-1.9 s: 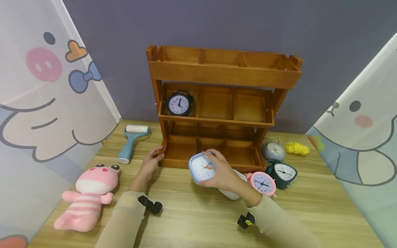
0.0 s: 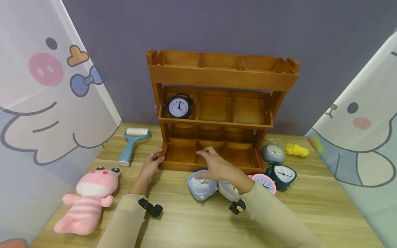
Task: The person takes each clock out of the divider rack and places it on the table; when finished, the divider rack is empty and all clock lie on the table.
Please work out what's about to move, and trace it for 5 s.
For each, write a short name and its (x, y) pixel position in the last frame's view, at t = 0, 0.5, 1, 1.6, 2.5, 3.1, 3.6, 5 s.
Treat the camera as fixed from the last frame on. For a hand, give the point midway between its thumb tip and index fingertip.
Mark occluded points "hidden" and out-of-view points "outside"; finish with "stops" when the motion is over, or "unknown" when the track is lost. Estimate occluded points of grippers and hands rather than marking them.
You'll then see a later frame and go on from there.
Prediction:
black round twin-bell alarm clock: (179, 107) (179, 107) (178, 107) (178, 107) (177, 106) (178, 106) (179, 104) (196, 127)
right hand: (194, 166) (183, 123) (174, 108) (173, 105) (172, 106) (173, 105) (174, 104) (193, 128)

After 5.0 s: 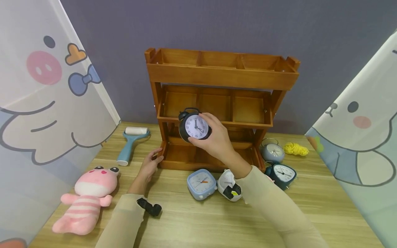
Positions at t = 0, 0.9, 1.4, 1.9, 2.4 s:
black round twin-bell alarm clock: (195, 127) (186, 165) (179, 173) (173, 176) (172, 181)
right hand: (192, 128) (182, 167) (174, 176) (168, 179) (167, 185)

